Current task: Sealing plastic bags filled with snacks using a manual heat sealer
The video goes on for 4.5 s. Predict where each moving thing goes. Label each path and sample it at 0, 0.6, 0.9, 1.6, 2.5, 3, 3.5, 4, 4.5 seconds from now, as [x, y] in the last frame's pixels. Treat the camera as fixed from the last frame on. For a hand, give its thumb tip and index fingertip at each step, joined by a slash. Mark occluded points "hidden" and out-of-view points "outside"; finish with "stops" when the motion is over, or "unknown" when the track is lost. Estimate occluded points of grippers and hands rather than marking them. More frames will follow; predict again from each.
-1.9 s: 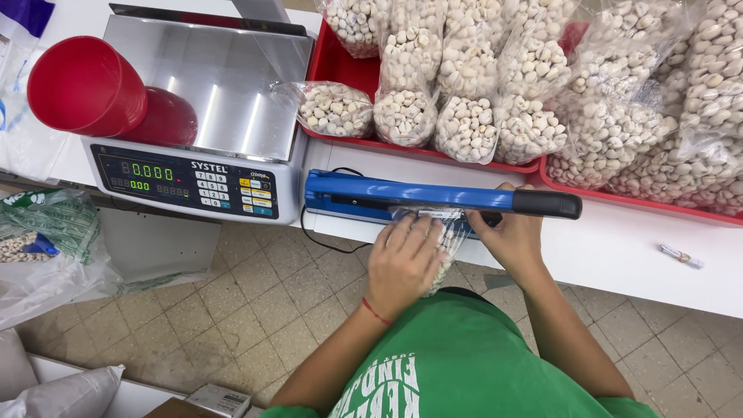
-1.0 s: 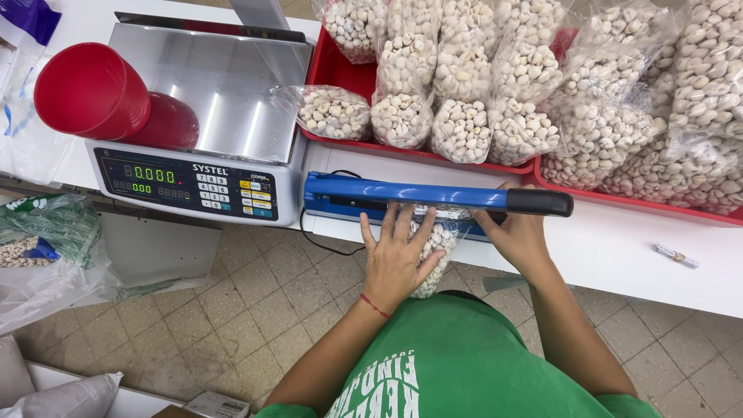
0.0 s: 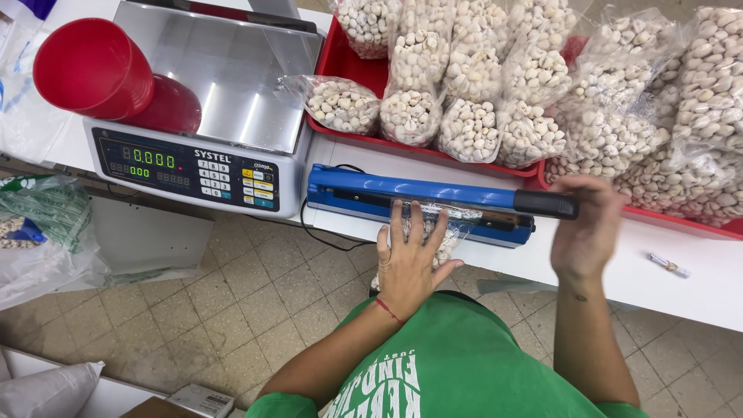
blue heat sealer with lever: [435, 199] [424, 202] [423, 202] [422, 201] [421, 200] [429, 198] stops
left hand: [465, 262]/[444, 212] [462, 261]/[445, 215] [461, 260]/[445, 212] [436, 277]/[390, 224] [433, 269]/[394, 223] stops
right hand: [598, 193]/[563, 181] [515, 198]/[515, 206] [514, 198]/[512, 205] [511, 204]/[508, 209] [510, 201]/[511, 206] [491, 253]/[490, 217] [421, 261]/[417, 212] [414, 248]/[413, 196] [473, 253]/[483, 223]

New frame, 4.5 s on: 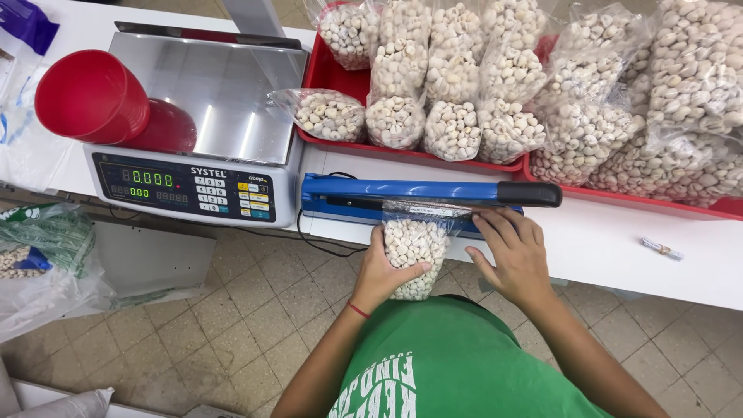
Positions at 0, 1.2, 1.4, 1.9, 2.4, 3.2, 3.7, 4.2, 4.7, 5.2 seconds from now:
clear bag of pistachios: [414, 250] [416, 264] [419, 266] [456, 277] [467, 276] [517, 283] [459, 206] outside [325, 75] [343, 78]
clear bag of pistachios: [348, 31] [348, 31] [348, 31] [348, 31] [348, 31] [348, 31] [348, 31] [354, 30] [358, 29] outside
left hand: [431, 269]/[392, 227] [417, 253]/[411, 232] [423, 267]/[414, 236] [461, 283]/[445, 252] [451, 225]/[454, 224] [499, 279]/[512, 273] [313, 120]/[319, 74] outside [353, 30]/outside outside
right hand: [467, 250]/[475, 220] [455, 259]/[461, 226] [463, 262]/[469, 234] [444, 325]/[461, 269] [467, 314]/[471, 263] [596, 329]/[596, 241] [504, 155]/[495, 144] outside [341, 77]/[340, 73] [370, 91]/[373, 76]

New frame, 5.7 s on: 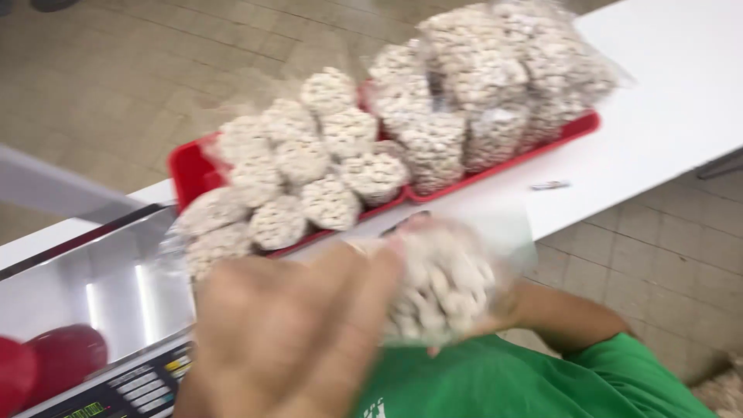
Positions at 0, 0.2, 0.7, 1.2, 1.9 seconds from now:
clear bag of pistachios: [435, 284] [509, 278] [523, 202] [496, 195] [496, 195]
small silver marker pen: [549, 186] [549, 186] [555, 189] [565, 198] [578, 196]
left hand: [406, 319]/[377, 248] [570, 274]/[566, 256] [549, 186]/[548, 182] [579, 215]/[579, 200] [557, 191]/[549, 197]
right hand: [481, 234]/[391, 259] [516, 288]/[475, 253] [558, 198]/[558, 182] [559, 199]/[562, 193] [571, 194]/[572, 187]

